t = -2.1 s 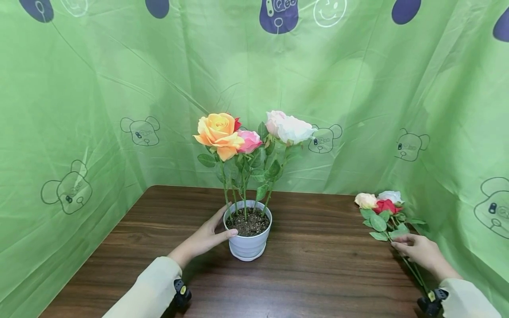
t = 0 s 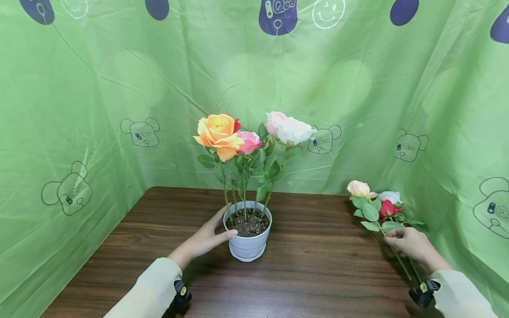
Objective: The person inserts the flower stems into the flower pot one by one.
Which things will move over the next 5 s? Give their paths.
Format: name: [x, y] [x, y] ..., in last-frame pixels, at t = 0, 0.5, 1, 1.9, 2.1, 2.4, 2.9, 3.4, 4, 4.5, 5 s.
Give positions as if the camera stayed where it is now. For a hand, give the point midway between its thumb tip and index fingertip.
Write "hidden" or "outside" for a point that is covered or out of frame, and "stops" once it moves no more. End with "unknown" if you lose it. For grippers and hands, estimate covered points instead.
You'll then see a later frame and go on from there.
peach rose stem: [370, 211] [375, 199] [368, 190] [350, 162] [343, 155] [341, 139] [318, 126] [288, 130] [260, 154] [241, 164] [240, 166]
right hand: [387, 239] [380, 235] [371, 227] [346, 204] [341, 198] [335, 185] [316, 177] [281, 180] [251, 197] [237, 204] [235, 206]

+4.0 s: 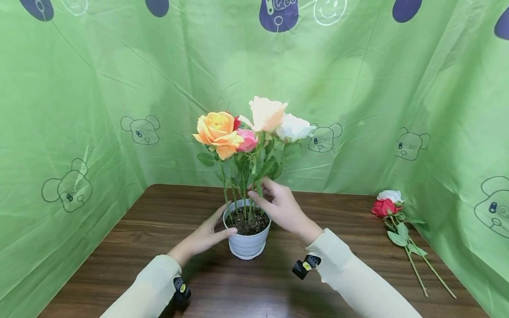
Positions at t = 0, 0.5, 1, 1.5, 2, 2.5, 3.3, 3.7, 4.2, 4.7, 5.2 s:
peach rose stem: [260, 152] [241, 163] [240, 165] [239, 169] [239, 173] [237, 176] stops
right hand: [251, 195] [236, 203] [234, 205] [233, 209] [234, 213] [233, 215] [230, 218] [230, 217] [232, 217] [243, 217] [252, 218]

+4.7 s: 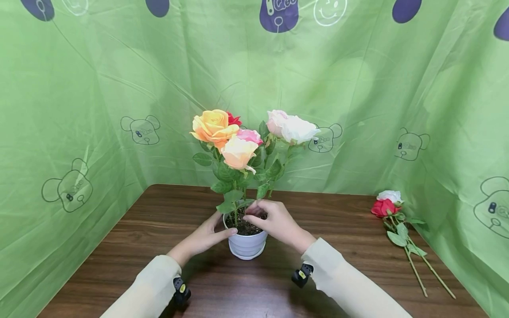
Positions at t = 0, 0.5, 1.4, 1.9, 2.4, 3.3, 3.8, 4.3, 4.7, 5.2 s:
red rose stem: [394, 225] [394, 225] [394, 225] [394, 225] [394, 225] hidden hidden [396, 219] [395, 208] [383, 195]
right hand: [243, 217] [252, 218] [294, 219] [323, 229] [361, 237] unknown

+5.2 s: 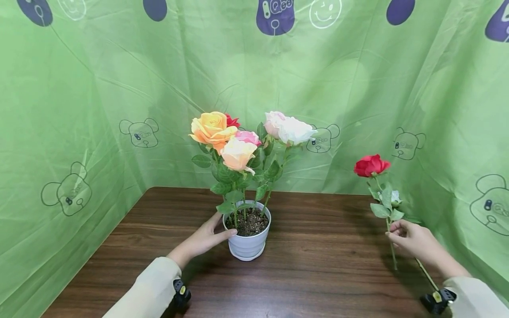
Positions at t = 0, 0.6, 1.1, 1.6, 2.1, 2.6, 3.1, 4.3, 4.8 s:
red rose stem: [380, 194] [366, 180] [352, 170] [337, 170] [312, 160] [286, 154] [261, 156] [248, 169] [241, 175]
right hand: [389, 235] [369, 222] [349, 211] [329, 207] [302, 201] [278, 201] [257, 202] [244, 212] [240, 218]

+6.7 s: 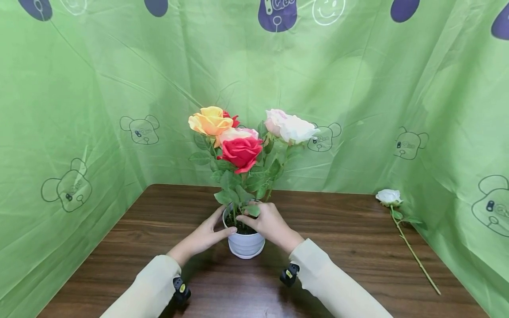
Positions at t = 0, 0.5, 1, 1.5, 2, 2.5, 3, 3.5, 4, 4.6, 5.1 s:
right hand: [239, 218] [239, 220] [242, 220] [257, 218] [274, 214] [301, 212] [347, 207] [380, 214] [403, 229] [412, 247] [407, 248]

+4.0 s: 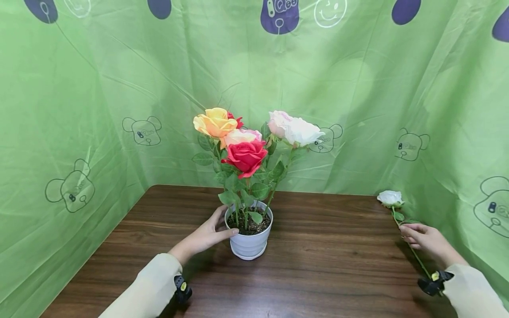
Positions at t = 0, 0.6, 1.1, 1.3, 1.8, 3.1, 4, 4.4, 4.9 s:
white rose stem: [395, 217] [395, 217] [397, 221] [397, 220] [392, 214] [371, 177] [355, 140] [347, 127] [320, 130]
right hand: [405, 230] [414, 248] [409, 249] [408, 248] [403, 239] [369, 214] [337, 192] [322, 187] [302, 192]

